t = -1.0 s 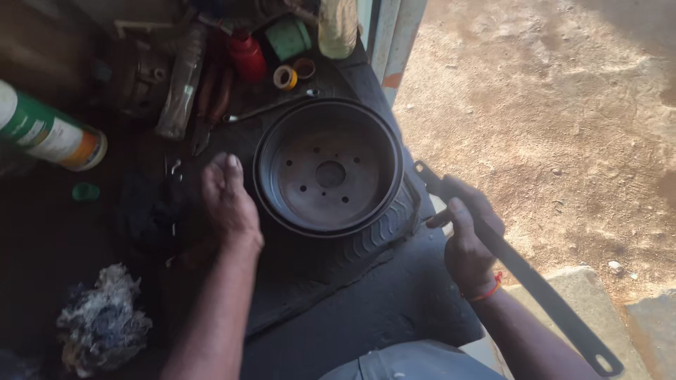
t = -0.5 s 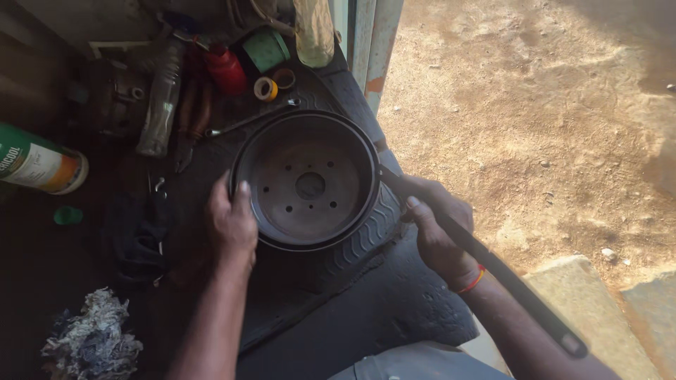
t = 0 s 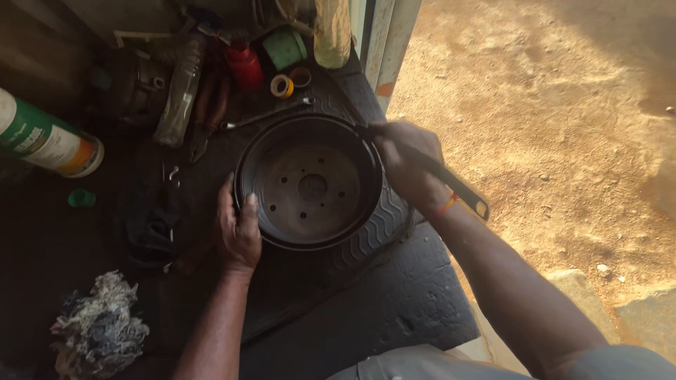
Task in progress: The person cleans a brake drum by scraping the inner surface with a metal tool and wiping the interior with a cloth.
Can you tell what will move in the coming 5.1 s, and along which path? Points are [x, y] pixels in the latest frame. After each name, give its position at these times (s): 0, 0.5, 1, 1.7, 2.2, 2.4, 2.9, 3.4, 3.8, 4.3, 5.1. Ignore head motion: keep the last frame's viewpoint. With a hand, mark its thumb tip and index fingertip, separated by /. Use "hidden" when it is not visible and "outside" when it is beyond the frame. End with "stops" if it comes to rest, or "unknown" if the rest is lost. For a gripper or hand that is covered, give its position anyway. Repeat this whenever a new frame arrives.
round metal brake drum: [308, 183] [308, 185] [308, 184] [314, 186] [316, 186] [323, 184] [321, 188] [301, 199] stops
long flat metal blade: [410, 151] [380, 201] [384, 180] [390, 186] [388, 157] [396, 144] [391, 141] [332, 138] [330, 123] [319, 103] [248, 49]
left hand: [251, 194]/[235, 172] [251, 196]/[238, 175] [249, 196]/[237, 174] [249, 195]/[236, 174] [247, 195]/[233, 173] [249, 194]/[237, 174] [260, 200]/[241, 179] [246, 172]/[239, 139] [243, 246]/[223, 219] [236, 247]/[220, 219] [244, 251]/[221, 222]
right hand: [380, 140]/[370, 132] [361, 163]/[356, 144] [347, 131]/[335, 123] [348, 141]/[326, 123] [318, 131]/[301, 119] [318, 123]/[303, 112] [312, 128]/[295, 116] [271, 135]/[254, 128] [275, 135]/[258, 128] [255, 142]/[239, 138] [213, 142]/[220, 144]

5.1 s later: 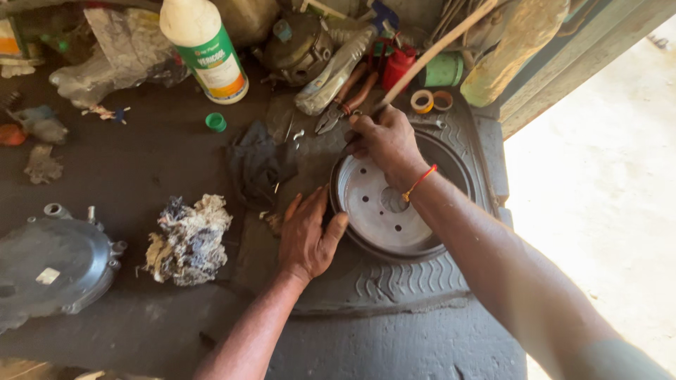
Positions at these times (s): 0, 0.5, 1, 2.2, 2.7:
long flat metal blade: [433, 53] [332, 76] [297, 156] [512, 125] [488, 118]
left hand: [348, 218]/[328, 185] [372, 255]/[329, 179] [374, 256]/[330, 188] [378, 255]/[342, 180] [378, 255]/[345, 183]
right hand: [358, 116]/[360, 120] [318, 161]/[326, 164] [339, 223]/[339, 214] [490, 146]/[481, 148] [471, 154]/[468, 156]

